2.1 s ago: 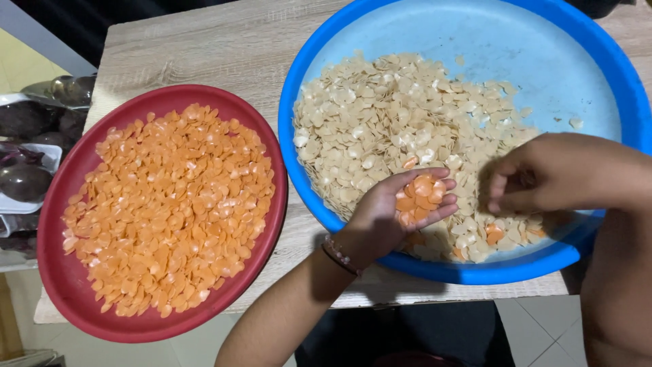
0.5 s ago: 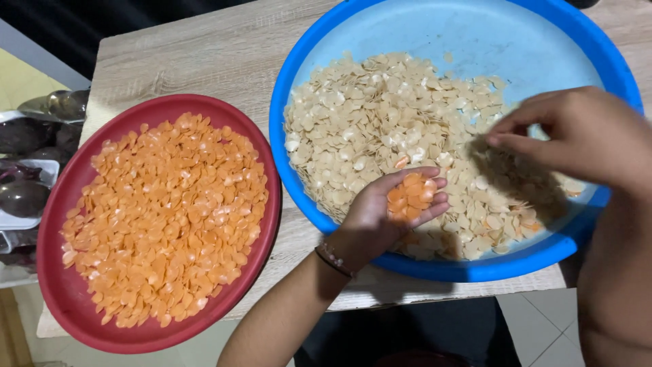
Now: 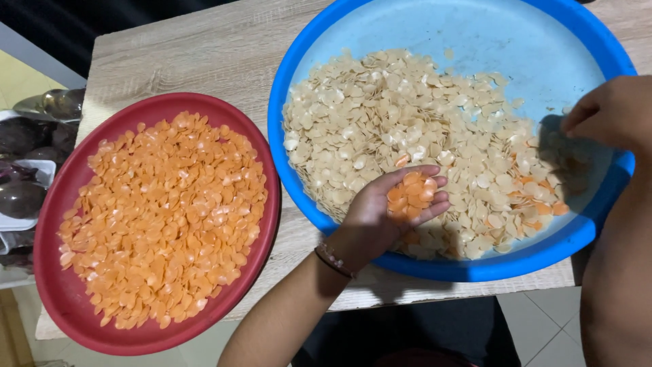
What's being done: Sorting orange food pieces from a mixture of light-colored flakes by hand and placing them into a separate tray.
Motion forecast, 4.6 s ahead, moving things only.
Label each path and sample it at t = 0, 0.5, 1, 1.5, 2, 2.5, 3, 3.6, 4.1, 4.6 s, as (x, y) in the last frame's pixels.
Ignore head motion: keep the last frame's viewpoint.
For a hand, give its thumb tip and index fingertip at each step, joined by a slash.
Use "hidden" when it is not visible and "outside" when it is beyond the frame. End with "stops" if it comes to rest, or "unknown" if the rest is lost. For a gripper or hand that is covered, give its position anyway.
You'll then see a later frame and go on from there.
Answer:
handful of orange flakes: (411, 196) (410, 198) (411, 197) (411, 198) (406, 194) (355, 162) (355, 162) (359, 164) (361, 165) (384, 174)
left hand: (410, 170)/(434, 173) (413, 172)/(433, 174) (411, 171)/(434, 174) (406, 170)/(433, 173) (410, 172)/(425, 173) (344, 141)/(362, 131) (343, 140)/(361, 131) (346, 143)/(366, 133) (350, 142)/(369, 134) (377, 150)/(400, 145)
right hand: (565, 130)/(568, 130) (511, 163)/(532, 159) (528, 134)/(542, 158) (485, 137)/(441, 122) (509, 139)/(521, 189) (476, 137)/(455, 134) (452, 155)/(424, 135) (474, 152)/(436, 133) (466, 145)/(439, 135) (459, 139)/(440, 134)

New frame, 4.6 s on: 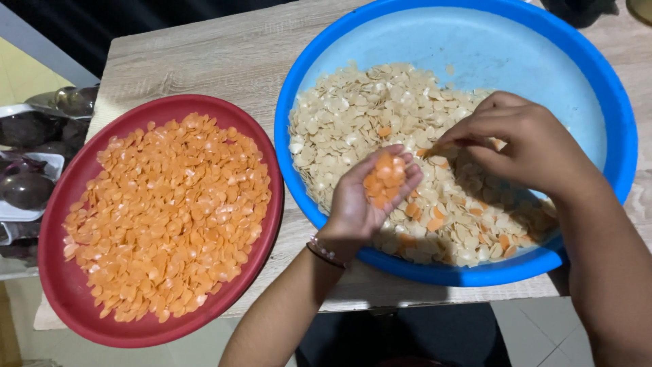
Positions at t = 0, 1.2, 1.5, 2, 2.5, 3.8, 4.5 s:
right hand: (458, 147)/(440, 141) (455, 169)/(442, 161) (451, 160)/(446, 151) (448, 176)/(416, 164) (447, 171)/(429, 164) (449, 164)/(438, 165) (446, 160)/(435, 156)

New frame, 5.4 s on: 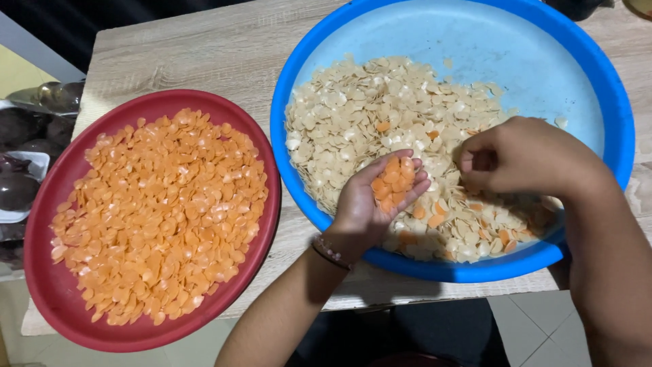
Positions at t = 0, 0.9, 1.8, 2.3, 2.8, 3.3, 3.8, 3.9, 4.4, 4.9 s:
right hand: (473, 178)/(478, 185) (454, 169)/(437, 153) (449, 168)/(428, 142) (454, 188)/(418, 163) (463, 205)/(451, 215) (456, 212)/(444, 214) (465, 217)/(448, 222) (462, 231)/(445, 239) (459, 227)/(431, 225) (459, 222)/(409, 182)

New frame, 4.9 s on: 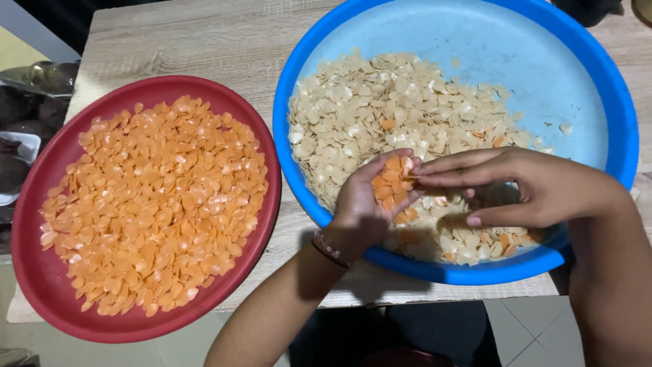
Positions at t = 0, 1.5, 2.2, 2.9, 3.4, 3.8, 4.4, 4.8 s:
right hand: (465, 225)/(417, 182) (465, 204)/(433, 195) (439, 246)/(396, 222) (443, 219)/(402, 189) (443, 238)/(402, 229) (442, 243)/(402, 226) (450, 199)/(415, 175) (505, 136)/(493, 128)

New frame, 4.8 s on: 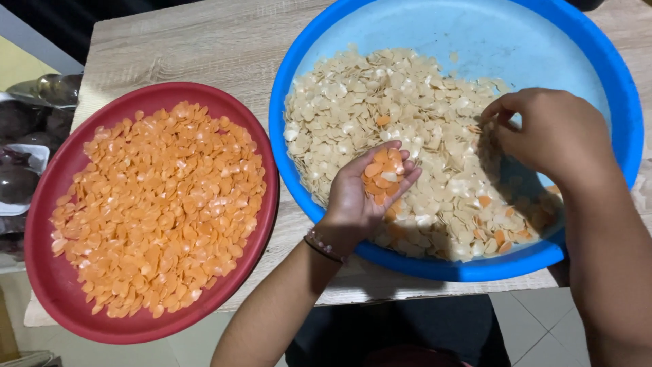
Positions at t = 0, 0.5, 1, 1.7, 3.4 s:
left hand: (376, 151)/(396, 146) (374, 150)/(398, 143) (375, 152)/(396, 143) (370, 149)/(389, 141) (190, 134)/(218, 110)
right hand: (499, 128)/(488, 121) (429, 209)/(393, 196) (431, 212)/(393, 177) (485, 132)/(482, 131) unknown

